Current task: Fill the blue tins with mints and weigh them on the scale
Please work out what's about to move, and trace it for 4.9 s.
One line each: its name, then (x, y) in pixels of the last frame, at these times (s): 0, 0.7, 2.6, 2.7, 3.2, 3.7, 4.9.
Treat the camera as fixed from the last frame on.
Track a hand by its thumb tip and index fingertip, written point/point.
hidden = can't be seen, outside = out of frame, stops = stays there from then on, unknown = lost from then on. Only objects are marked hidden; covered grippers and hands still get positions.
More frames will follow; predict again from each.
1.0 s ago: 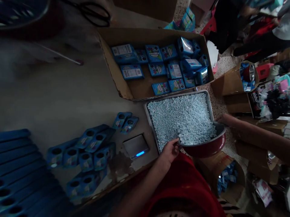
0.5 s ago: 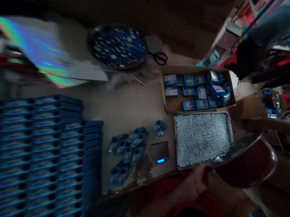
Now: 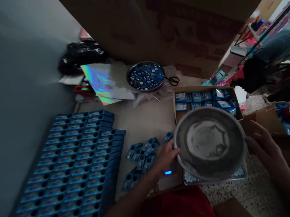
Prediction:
steel bowl with red outside: (210, 143) (142, 114) (157, 111) stops
pair of blue tins: hidden hidden (206, 152) (209, 160) (212, 159) (206, 157) (199, 151)
left hand: (183, 151)/(182, 144) (139, 127)/(134, 128) (194, 148)/(194, 146) (200, 154)/(200, 153) (212, 163)/(207, 155) (213, 167)/(202, 156) (198, 159)/(198, 148)
right hand: (248, 138)/(250, 122) (217, 151)/(217, 148) (222, 157)/(219, 152) (223, 162)/(218, 156) (221, 158)/(212, 154) unknown

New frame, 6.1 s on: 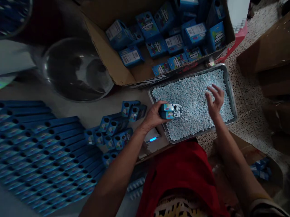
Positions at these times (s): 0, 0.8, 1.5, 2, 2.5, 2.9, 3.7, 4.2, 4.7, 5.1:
pair of blue tins: (169, 112) (173, 109) (180, 108) (172, 108) (168, 115) (174, 112) (179, 112) (68, 117) (87, 115) (87, 115)
left hand: (171, 119)/(168, 106) (180, 117)/(172, 102) (184, 113)/(178, 100) (178, 119)/(172, 102) (172, 124)/(165, 110) (178, 122)/(170, 107) (184, 126)/(173, 110) (82, 129)/(50, 117) (73, 125)/(51, 113) (119, 35)/(103, 14)
right hand: (205, 94)/(203, 88) (203, 96)/(193, 99) (218, 96)/(200, 99) (205, 110)/(196, 108) (187, 101)/(189, 98) (205, 97)/(197, 105) (202, 106)/(201, 105) (203, 110)/(206, 105) (194, 83)/(197, 81) (145, 29)/(153, 19)

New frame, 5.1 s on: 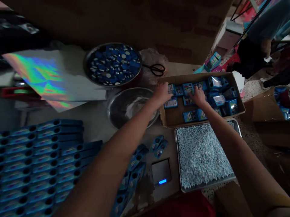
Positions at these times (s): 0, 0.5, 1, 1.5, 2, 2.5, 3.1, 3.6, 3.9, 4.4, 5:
pair of blue tins: (180, 90) (182, 99) (199, 145) (183, 157) (203, 154) (202, 156) (206, 155) (189, 153) (190, 153) (201, 156) (202, 155)
left hand: (174, 97)/(171, 87) (176, 99)/(174, 97) (201, 152)/(195, 140) (188, 161)/(181, 152) (206, 167)/(201, 149) (204, 165)/(204, 151) (208, 163)/(207, 149) (191, 163)/(189, 149) (190, 160)/(189, 148) (203, 166)/(202, 151) (205, 165)/(200, 150)
right hand: (188, 93)/(193, 89) (192, 115)/(197, 96) (197, 159)/(209, 140) (227, 165)/(231, 159) (220, 149)/(219, 148) (236, 155)/(231, 157) (244, 163)/(228, 161) (205, 141)/(210, 134) (210, 140)/(210, 140) (241, 150)/(231, 155) (241, 162)/(227, 160)

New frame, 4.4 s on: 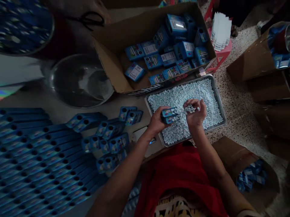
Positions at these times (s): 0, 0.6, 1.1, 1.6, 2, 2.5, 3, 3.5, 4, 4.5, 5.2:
pair of blue tins: (170, 116) (172, 115) (158, 120) (170, 121) (172, 116) (175, 115) (163, 118) (168, 118) (176, 117) (149, 122) (97, 165)
left hand: (174, 124)/(171, 111) (176, 123)/(169, 110) (164, 126)/(157, 114) (170, 128)/(169, 116) (177, 125)/(174, 112) (179, 123)/(175, 109) (169, 127)/(163, 113) (168, 124)/(168, 113) (181, 124)/(175, 110) (159, 128)/(149, 116) (116, 163)/(96, 162)
right hand: (202, 98)/(192, 105) (200, 110)/(189, 111) (181, 109)/(187, 106) (184, 110)/(176, 116) (205, 104)/(194, 108) (198, 112)/(183, 115) (191, 104)/(195, 102) (192, 98)/(186, 106) (200, 105)/(199, 106) (195, 108)/(202, 100) (145, 145)/(139, 139)

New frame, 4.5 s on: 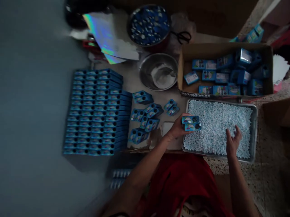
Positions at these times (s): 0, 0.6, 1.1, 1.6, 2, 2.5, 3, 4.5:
pair of blue tins: (191, 123) (138, 136) (145, 138) (147, 134) stops
pair of blue tins: hidden hidden hidden hidden hidden hidden (220, 71) (201, 138)
left hand: (194, 132)/(190, 118) (148, 142)/(136, 133) (155, 137)/(143, 138) (165, 149)/(163, 142) (166, 145)/(165, 138) (171, 130)/(172, 127) (198, 82)/(198, 66) unknown
right hand: (227, 130)/(235, 125) (172, 139)/(170, 132) (156, 136)/(149, 132) (200, 122)/(201, 121) (199, 130)/(199, 129) (241, 85)/(243, 83) (243, 79)/(254, 69) (211, 138)/(206, 131)

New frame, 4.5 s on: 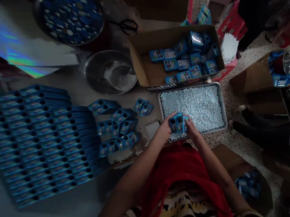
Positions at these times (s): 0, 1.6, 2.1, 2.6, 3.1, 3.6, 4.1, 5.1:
pair of blue tins: (179, 124) (188, 110) (183, 112) (184, 113) (183, 111) (171, 115) (177, 112) (180, 109)
right hand: (186, 120)/(183, 117) (198, 101)/(195, 100) (208, 103)/(201, 101) (209, 98)/(200, 99) (204, 102)/(192, 106) (195, 113)/(199, 112) (202, 103)/(195, 107) (206, 103)/(203, 104)

